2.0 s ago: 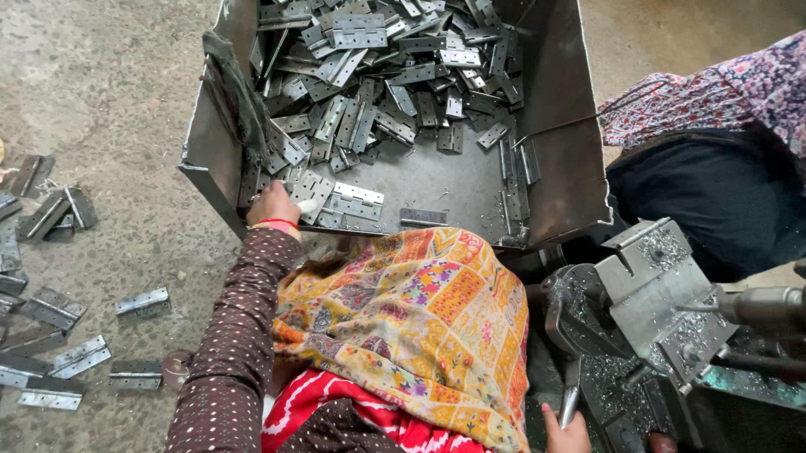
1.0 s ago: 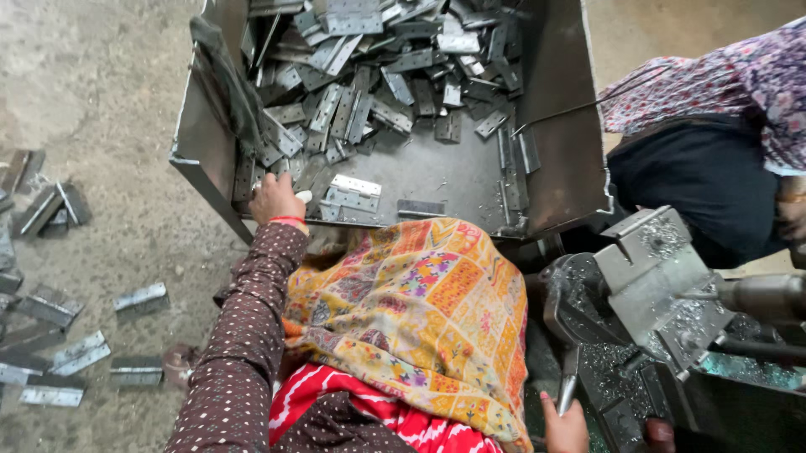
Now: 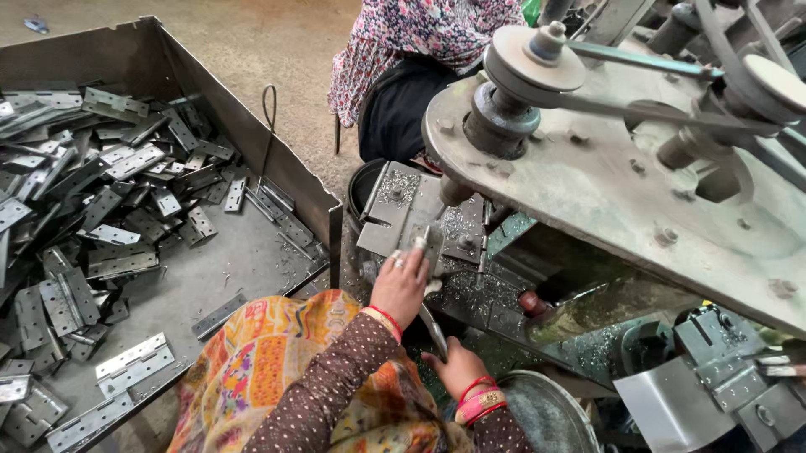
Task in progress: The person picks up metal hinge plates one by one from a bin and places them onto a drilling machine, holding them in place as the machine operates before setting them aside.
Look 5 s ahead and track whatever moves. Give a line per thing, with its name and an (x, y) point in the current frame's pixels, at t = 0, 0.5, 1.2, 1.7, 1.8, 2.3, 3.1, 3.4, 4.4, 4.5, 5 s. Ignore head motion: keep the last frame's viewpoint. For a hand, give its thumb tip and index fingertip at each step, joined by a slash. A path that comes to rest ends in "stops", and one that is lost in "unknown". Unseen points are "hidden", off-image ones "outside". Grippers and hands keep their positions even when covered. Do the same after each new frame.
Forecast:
steel hinge plate: (424, 249) (424, 239) (424, 238) (424, 236) (424, 233) (426, 225) (428, 217) (426, 212) (438, 275) (441, 252) (420, 258)
bent metal drill lever: (433, 330) (434, 336) (430, 345) (432, 333) (429, 343) (431, 334) (422, 350) (430, 340) stops
left hand: (424, 279)/(425, 256) (415, 257)/(413, 241) (414, 256)/(413, 244) (416, 250)/(411, 237) (416, 249)/(410, 234) (420, 247)/(415, 240) (418, 240)/(417, 228) (418, 241)/(417, 235) (434, 283)/(435, 276) (437, 262)/(435, 256) (429, 278)/(410, 251)
right hand: (424, 355)/(449, 352) (427, 364)/(449, 360) (423, 369)/(440, 366) (427, 361)/(448, 357) (422, 367)/(440, 363) (427, 363)/(448, 360) (416, 376)/(434, 361) (424, 370)/(445, 365) stops

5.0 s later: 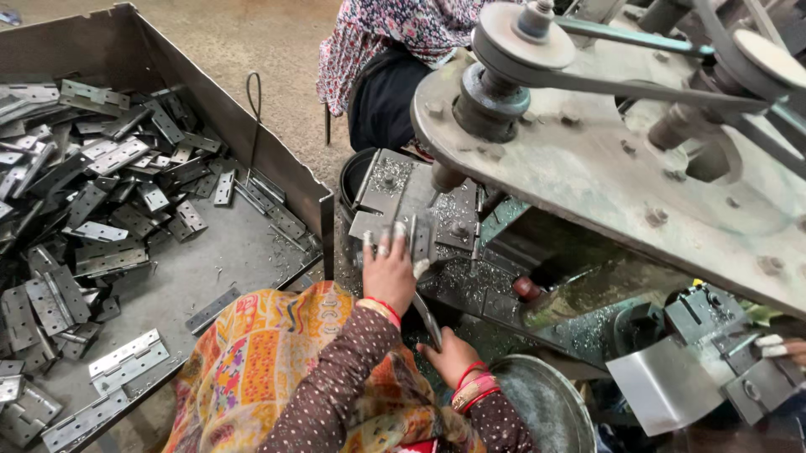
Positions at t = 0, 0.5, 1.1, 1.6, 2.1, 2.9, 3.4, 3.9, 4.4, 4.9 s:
steel hinge plate: (413, 240) (416, 218) (420, 207) (417, 198) (413, 193) hidden hidden hidden hidden hidden
steel hinge plate: (128, 361) (128, 361) (128, 361) (128, 361) (128, 361) (128, 361) (128, 361) (171, 327) (156, 330) (145, 347)
bent metal drill lever: (429, 322) (427, 324) (424, 328) (425, 322) (422, 326) (434, 308) (437, 306) (438, 312) stops
left hand: (422, 260)/(402, 234) (413, 234)/(406, 215) (415, 226)/(413, 215) (411, 222)/(410, 218) (405, 225)/(405, 216) (235, 264)/(235, 264) (126, 334)/(106, 327) (168, 316)/(172, 306) (153, 324)/(156, 319) (162, 331)/(144, 313)
right hand: (419, 347)/(443, 345) (422, 350)/(441, 347) (420, 355)/(433, 353) (419, 352)/(440, 347) (418, 356)/(434, 349) (427, 338)/(442, 337) stops

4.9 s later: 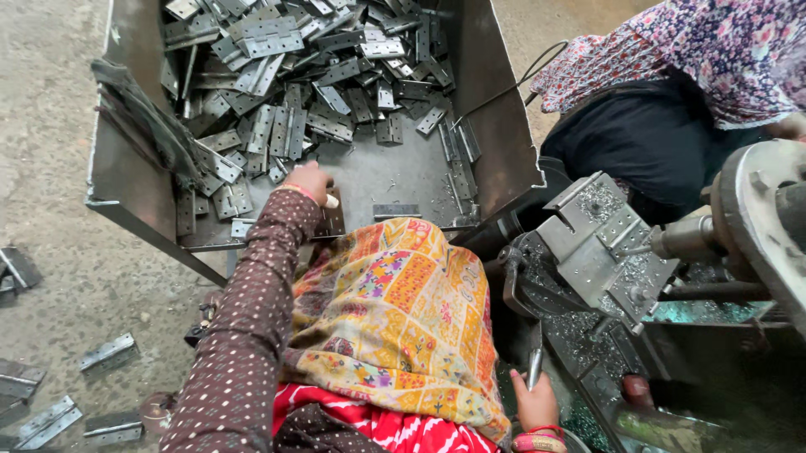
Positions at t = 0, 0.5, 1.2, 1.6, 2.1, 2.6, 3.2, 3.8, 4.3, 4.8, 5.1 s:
steel hinge plate: (329, 211) (491, 237) (622, 289) (632, 281) (636, 268) (636, 262) (624, 246) (621, 277) (694, 299) (626, 307) (633, 278)
bent metal drill lever: (535, 356) (531, 352) (535, 360) (509, 364) (517, 355) (515, 360) (518, 358) (526, 360) (531, 361) (531, 364) (515, 360)
left hand: (333, 205)/(329, 184) (446, 232)/(460, 223) (565, 293)/(573, 277) (577, 283)/(582, 269) (584, 274)/(586, 263) (581, 270)/(581, 263) (589, 267)/(590, 262) (564, 302)/(559, 293) (634, 303)/(630, 299) (575, 313)/(587, 287) (588, 282)/(588, 267)
right hand: (513, 372)/(524, 380) (510, 372)/(529, 385) (511, 373)/(534, 388) (492, 379)/(512, 383) (496, 378)/(510, 387) (493, 380)/(510, 388) (495, 379)/(510, 387) (505, 376)/(522, 389) (511, 375)/(525, 387) (508, 374)/(528, 388) (496, 375)/(510, 383)

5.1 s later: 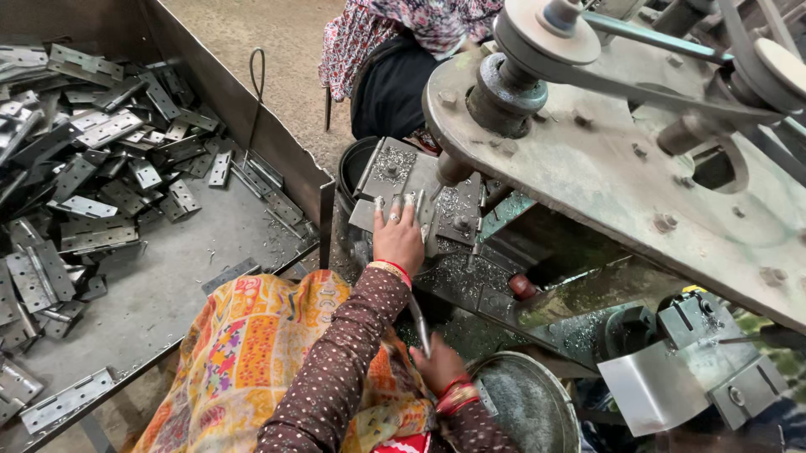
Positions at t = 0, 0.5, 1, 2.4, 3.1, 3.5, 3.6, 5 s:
steel hinge plate: (419, 215) (423, 209) (423, 205) (395, 180) hidden hidden hidden hidden
steel hinge plate: (13, 389) (13, 389) (13, 389) (13, 389) outside (13, 390) (62, 349) (426, 223)
bent metal drill lever: (421, 325) (424, 322) (420, 329) (430, 323) (446, 298) (443, 303) (443, 309) (421, 342)
left hand: (416, 231)/(412, 218) (416, 224)/(416, 212) (416, 227)/(415, 217) (414, 212)/(413, 206) (30, 385)/(12, 390) (54, 374)/(36, 373) (78, 350)/(46, 345) (426, 239)/(419, 227)
right hand: (412, 349)/(430, 345) (415, 353)/(433, 350) (414, 353)/(434, 346) (424, 350)/(442, 350) (430, 324)/(443, 322) (430, 330)/(446, 331) (433, 335)/(450, 333) (413, 366)/(433, 352)

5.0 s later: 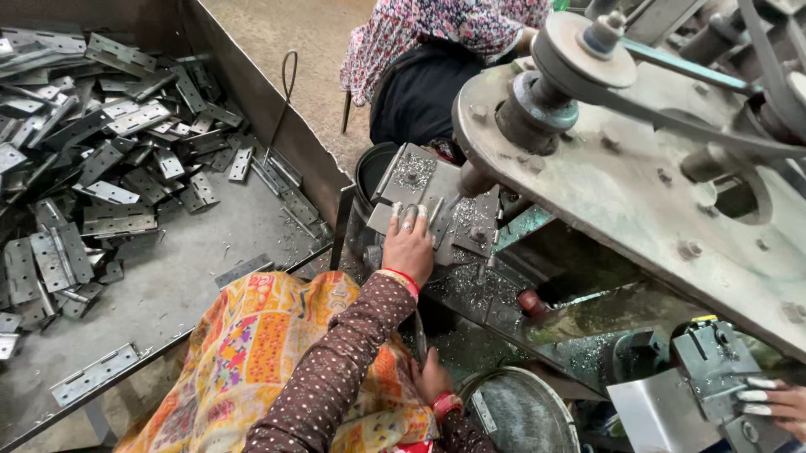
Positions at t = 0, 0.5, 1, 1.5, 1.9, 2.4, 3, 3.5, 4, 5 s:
steel hinge plate: (432, 220) (436, 213) (438, 202) (441, 186) (440, 194) (461, 257) (435, 227) (439, 214) (443, 211) (444, 204)
bent metal drill lever: (419, 340) (417, 342) (418, 340) (425, 333) (434, 327) (436, 322) (438, 319) (422, 335) (432, 326) (435, 319)
left hand: (430, 237)/(425, 225) (430, 231)/(428, 214) (429, 229)/(428, 221) (435, 217)/(435, 209) (436, 222)/(436, 220) (446, 263)/(448, 254) (435, 250)/(421, 219) (432, 241)/(428, 227) (433, 230)/(431, 217) (431, 230)/(432, 221)
right hand: (410, 364)/(431, 351) (407, 358)/(428, 347) (411, 362)/(429, 352) (416, 354)/(433, 349) (423, 353)/(440, 354) (426, 346)/(445, 346) (427, 345)/(452, 345) (415, 354)/(432, 346) (426, 352)/(444, 349) (425, 348)/(446, 348)

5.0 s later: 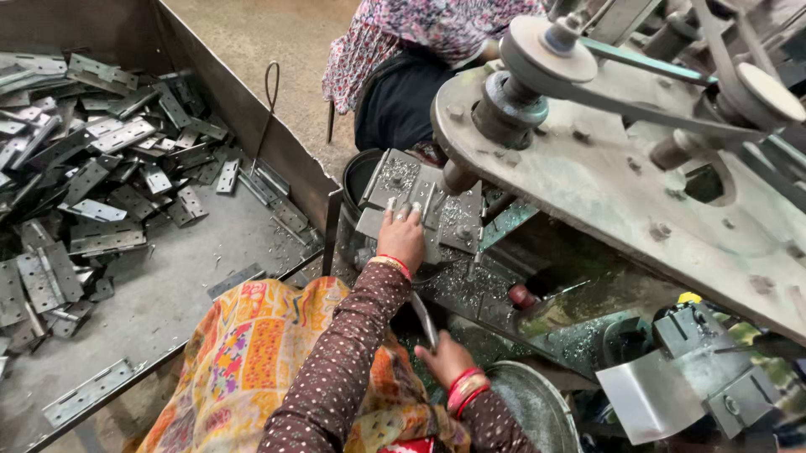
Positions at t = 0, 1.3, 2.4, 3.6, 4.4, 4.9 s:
steel hinge plate: (426, 206) (404, 186) hidden hidden hidden hidden
steel hinge plate: (88, 393) (88, 393) (54, 411) (388, 237) (426, 257) (417, 242)
bent metal drill lever: (426, 321) (427, 325) (443, 308) (429, 327) stops
left hand: (417, 233)/(417, 224) (419, 225)/(423, 211) (70, 378)/(73, 376) (387, 240)/(386, 225) (423, 283)/(418, 259) (415, 257)/(411, 240)
right hand: (417, 351)/(438, 349) (420, 354)/(442, 353) (430, 333)/(449, 342) (422, 355)/(442, 353) stops

